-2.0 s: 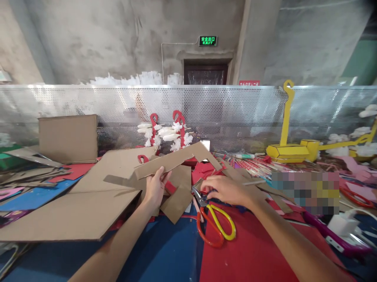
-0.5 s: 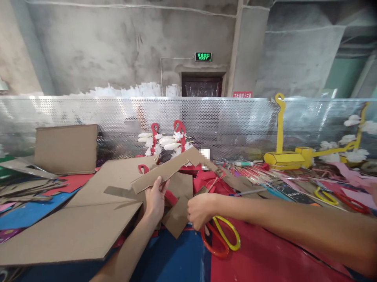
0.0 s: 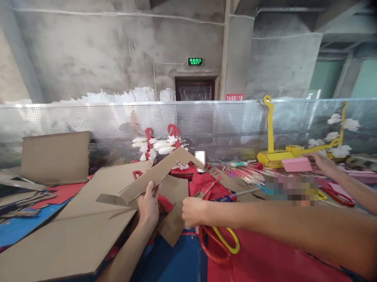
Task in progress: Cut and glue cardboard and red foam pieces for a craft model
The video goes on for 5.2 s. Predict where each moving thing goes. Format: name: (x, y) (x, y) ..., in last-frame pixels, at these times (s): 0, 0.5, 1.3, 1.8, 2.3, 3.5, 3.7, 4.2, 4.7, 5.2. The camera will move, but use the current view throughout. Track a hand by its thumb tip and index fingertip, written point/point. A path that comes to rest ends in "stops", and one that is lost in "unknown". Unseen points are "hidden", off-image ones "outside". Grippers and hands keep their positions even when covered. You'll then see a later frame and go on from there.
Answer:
L-shaped brown cardboard piece: (158, 172) (171, 182) (198, 209) (197, 209) (197, 213) stops
peach marker pen: hidden (177, 195) (200, 190) (192, 184) (191, 188) (190, 190) (190, 191) (190, 192) (192, 188) (192, 189)
left hand: (152, 182)/(148, 178) (174, 190)/(171, 187) (173, 207)/(168, 197) (170, 213)/(167, 203) (170, 215)/(169, 208) (169, 212)/(169, 207) (169, 211)/(170, 207) (168, 214)/(169, 208) stops

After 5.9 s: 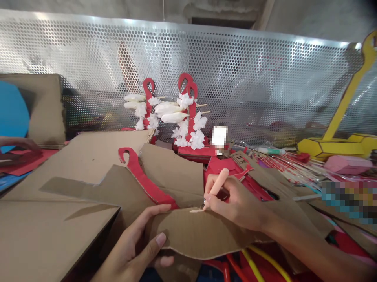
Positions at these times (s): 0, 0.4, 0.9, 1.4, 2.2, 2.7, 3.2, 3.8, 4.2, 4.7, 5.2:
L-shaped brown cardboard piece: (215, 233) (215, 234) (205, 220) (200, 224) (199, 224) (200, 224) (199, 224) (198, 214) (197, 216) (199, 224) (203, 220)
peach marker pen: (216, 188) (213, 192) (221, 191) (215, 211) (212, 210) (212, 209) (213, 213) (214, 220) (215, 224) (217, 215) (226, 201)
left hand: (166, 230)/(170, 210) (166, 231)/(169, 209) (162, 228)/(163, 205) (162, 226)/(165, 206) (162, 226)/(166, 207) (163, 227)/(166, 206) (162, 226)/(166, 206) (163, 225)/(166, 206) (163, 227)/(166, 207) (161, 227)/(164, 206) (159, 227)/(162, 205)
right hand: (205, 199)/(211, 205) (201, 203)/(201, 210) (205, 199)/(197, 204) (201, 212)/(193, 211) (199, 213)/(192, 213) (200, 213)/(192, 212) (198, 216)/(193, 218) (196, 224)/(193, 230) (198, 228)/(195, 237) (203, 219)/(197, 221) (209, 203)/(208, 210)

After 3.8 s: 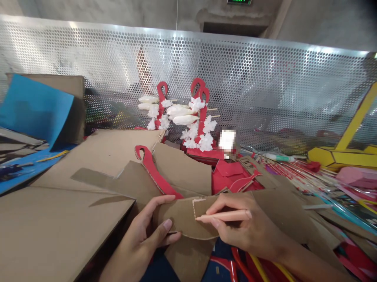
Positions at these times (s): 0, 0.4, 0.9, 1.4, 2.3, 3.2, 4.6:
L-shaped brown cardboard piece: (209, 210) (208, 212) (209, 220) (213, 216) (214, 216) (215, 214) (218, 211)
peach marker pen: (224, 216) (225, 220) (228, 212) (236, 200) (237, 202) (236, 213) (227, 231)
right hand: (208, 218)/(203, 224) (209, 223)/(206, 231) (214, 215)/(208, 216) (220, 200)/(218, 207) (220, 205)/(221, 214) (225, 223)/(226, 228) (211, 236)/(207, 239)

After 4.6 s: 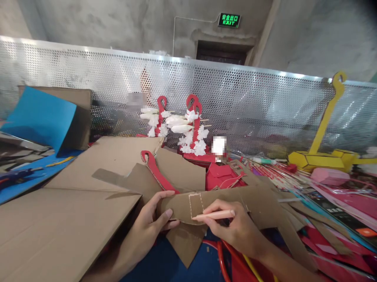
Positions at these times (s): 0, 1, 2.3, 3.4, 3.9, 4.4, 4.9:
peach marker pen: (214, 215) (218, 213) (223, 212) (233, 196) stops
right hand: (202, 219)/(200, 222) (209, 217)/(205, 221) (212, 214)/(211, 224) (221, 195)/(222, 204) stops

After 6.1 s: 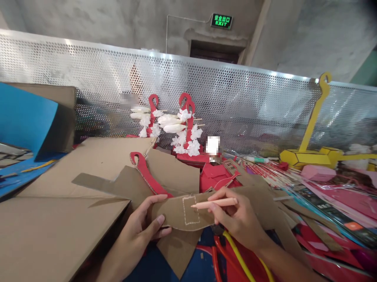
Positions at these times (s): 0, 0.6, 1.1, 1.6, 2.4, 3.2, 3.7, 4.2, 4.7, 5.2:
peach marker pen: (214, 204) (202, 209) (205, 207) (218, 203) (227, 199) (203, 209) (199, 211) (218, 190) (201, 214) (200, 214)
right hand: (210, 203)/(209, 207) (197, 212)/(195, 213) (202, 209)/(200, 210) (212, 204)/(212, 208) (220, 196)/(217, 207) (200, 211)/(198, 212) (195, 214)/(193, 213) (215, 192)/(211, 191) (194, 217)/(195, 217) (194, 218)/(193, 218)

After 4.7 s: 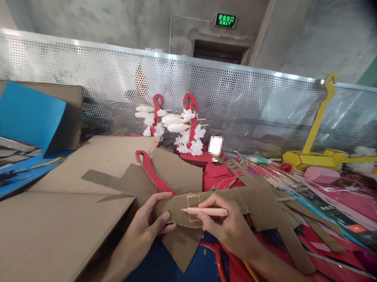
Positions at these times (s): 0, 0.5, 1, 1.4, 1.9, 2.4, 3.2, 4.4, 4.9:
peach marker pen: (205, 211) (203, 212) (208, 207) (214, 197) (204, 209) (211, 205) (231, 199) (203, 209) (209, 201)
right hand: (199, 214)/(199, 214) (198, 215)/(197, 215) (203, 207)/(204, 209) (212, 197)/(212, 197) (202, 212)/(201, 212) (209, 206)/(211, 207) (225, 197)/(230, 202) (202, 210)/(200, 211) (207, 202)/(205, 204)

